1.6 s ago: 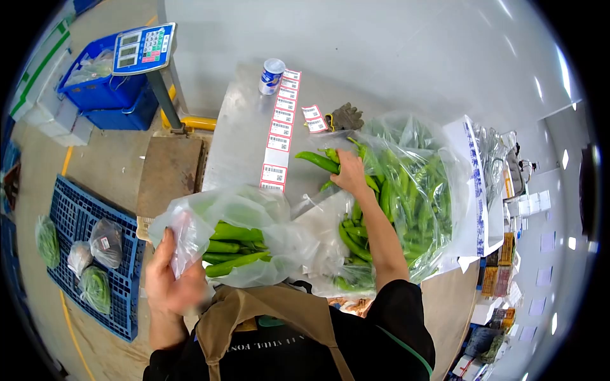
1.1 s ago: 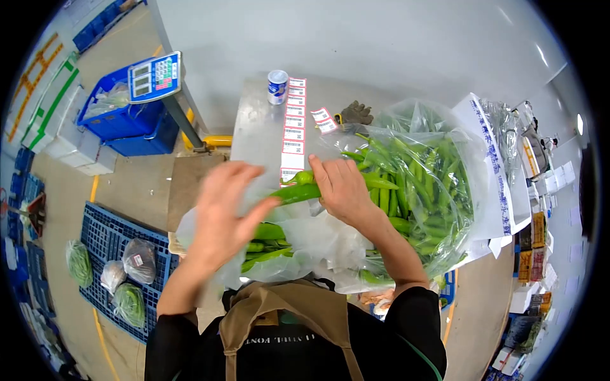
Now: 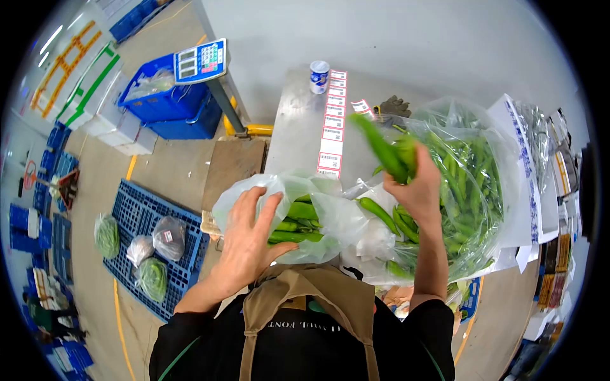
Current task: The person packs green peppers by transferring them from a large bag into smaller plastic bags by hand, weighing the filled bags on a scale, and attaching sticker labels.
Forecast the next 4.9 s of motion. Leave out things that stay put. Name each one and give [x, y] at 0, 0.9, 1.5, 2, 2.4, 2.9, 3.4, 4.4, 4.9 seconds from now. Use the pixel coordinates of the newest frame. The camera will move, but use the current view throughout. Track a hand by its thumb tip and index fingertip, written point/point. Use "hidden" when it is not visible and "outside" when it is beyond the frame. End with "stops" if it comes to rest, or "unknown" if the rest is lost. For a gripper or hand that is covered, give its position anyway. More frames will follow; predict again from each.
small translucent plastic bag: [289, 219] [265, 217] [260, 211] [277, 198] [292, 194] [247, 188] [235, 195] [304, 217] [316, 216]
handful of green peppers: [391, 154] [273, 209] [271, 207] [260, 208] [284, 203] [252, 193] [243, 196] hidden hidden
handful of green peppers: hidden [417, 185] [417, 185] [417, 185] [417, 185] [417, 184] [413, 185] [329, 217] [309, 211]
left hand: [287, 236]/[278, 198] [218, 204]/[218, 190] [212, 196]/[212, 182] [211, 196]/[211, 181] [214, 191]/[217, 181] [201, 200]/[208, 186] [201, 208]/[207, 191] [218, 188]/[225, 183] [235, 187]/[238, 176]
right hand: [390, 172]/[402, 146] [295, 221]/[290, 204] [278, 217]/[275, 203] [280, 220]/[272, 200] [414, 216]/[416, 201] [402, 186]/[425, 171] [400, 186]/[419, 172] [344, 243]/[350, 232] [467, 257]/[469, 242]

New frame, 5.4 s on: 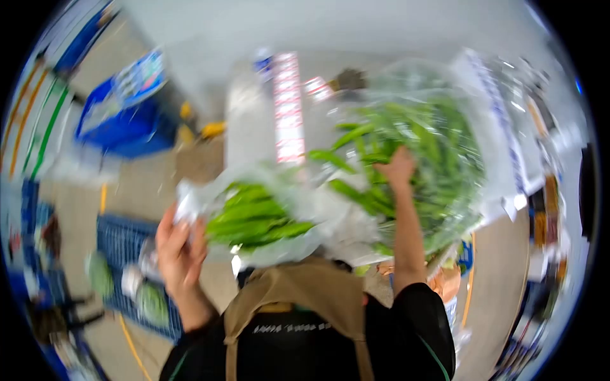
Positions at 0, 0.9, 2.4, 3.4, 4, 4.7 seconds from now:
small translucent plastic bag: [255, 214] [237, 212] [255, 205] [201, 224] [239, 198] [240, 198]
handful of green peppers: [246, 211] [227, 209] hidden hidden hidden hidden
handful of green peppers: [396, 162] [400, 146] [240, 198] hidden hidden hidden
handful of green peppers: hidden [336, 184] [361, 176] [256, 204] [228, 207] [231, 204]
left hand: [181, 225]/[182, 204] [178, 218]/[176, 195] [180, 211]/[181, 191] [155, 213]/[154, 197] [162, 206]/[160, 183] [168, 203]/[167, 182]
right hand: [377, 166]/[401, 151] [379, 167]/[394, 131] [360, 196]/[372, 169] [253, 233]/[240, 200] [239, 206]/[231, 185] [388, 142]/[393, 106]

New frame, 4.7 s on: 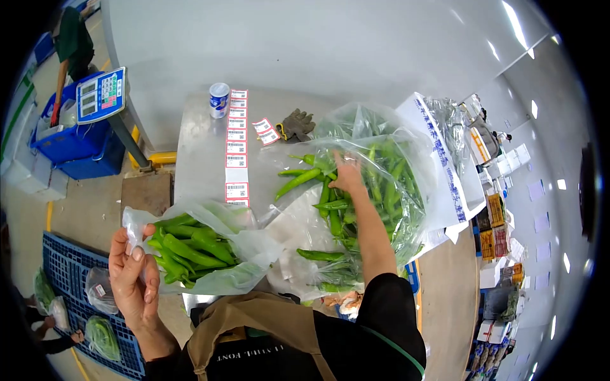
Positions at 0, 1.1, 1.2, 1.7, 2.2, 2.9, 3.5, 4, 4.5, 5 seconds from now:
small translucent plastic bag: [202, 248] [192, 255] [187, 257] [169, 262] [192, 259] [177, 256] [191, 254] [198, 253] [193, 254] [195, 258]
handful of green peppers: [345, 171] [315, 219] [244, 252] [153, 267] [87, 354] [58, 318] hidden hidden hidden hidden
handful of green peppers: hidden hidden hidden [293, 185] [293, 185] [288, 184] [186, 250] [197, 246] [184, 251] [186, 255]
handful of green peppers: hidden hidden hidden hidden hidden hidden [332, 212] [332, 212] [318, 220] [319, 223]
long green pepper: hidden hidden hidden hidden hidden hidden [313, 200] [313, 200] [306, 202] [278, 195]
left hand: [135, 251]/[131, 228] [134, 245]/[131, 231] [132, 250]/[128, 235] [103, 263]/[101, 250] [127, 274]/[127, 250] [109, 263]/[104, 245] [126, 265]/[121, 242] [118, 254]/[118, 234] [124, 257]/[121, 235] [121, 258]/[118, 238]
right hand: [331, 185]/[338, 151] [315, 233]/[334, 184] [245, 258]/[244, 206] [191, 267]/[186, 229] [195, 238]/[181, 219] [294, 188]/[285, 173] [198, 268]/[190, 244] [315, 209]/[340, 187] [310, 219]/[324, 198] [316, 205]/[321, 201]

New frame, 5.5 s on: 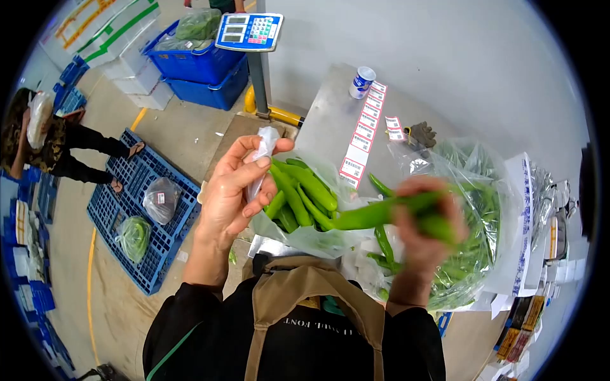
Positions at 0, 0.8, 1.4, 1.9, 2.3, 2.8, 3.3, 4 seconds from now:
small translucent plastic bag: [303, 202] [268, 178] [222, 142] [237, 155] stops
handful of green peppers: [400, 211] [274, 166] [210, 132] [228, 148] [235, 151] hidden hidden hidden
long green pepper: [381, 187] [381, 187] [381, 187] [381, 187] [381, 187] [381, 187] [391, 196] [377, 241]
long dark green pepper: [384, 243] [384, 243] [384, 243] [384, 243] [384, 243] [360, 231] [395, 263] [397, 262]
left hand: [264, 156]/[264, 145] [142, 101]/[148, 92] [159, 142]/[160, 138] [208, 138]/[209, 139] [204, 143]/[201, 146] [291, 158]/[291, 156] [393, 199]/[403, 193] [386, 252]/[396, 250]
right hand: [396, 204]/[411, 184] [326, 173]/[328, 140] [250, 122]/[246, 114] [283, 139]/[276, 129] [390, 196]/[398, 184] [367, 241]/[374, 237] [417, 264]/[429, 252] [409, 259]/[421, 251]

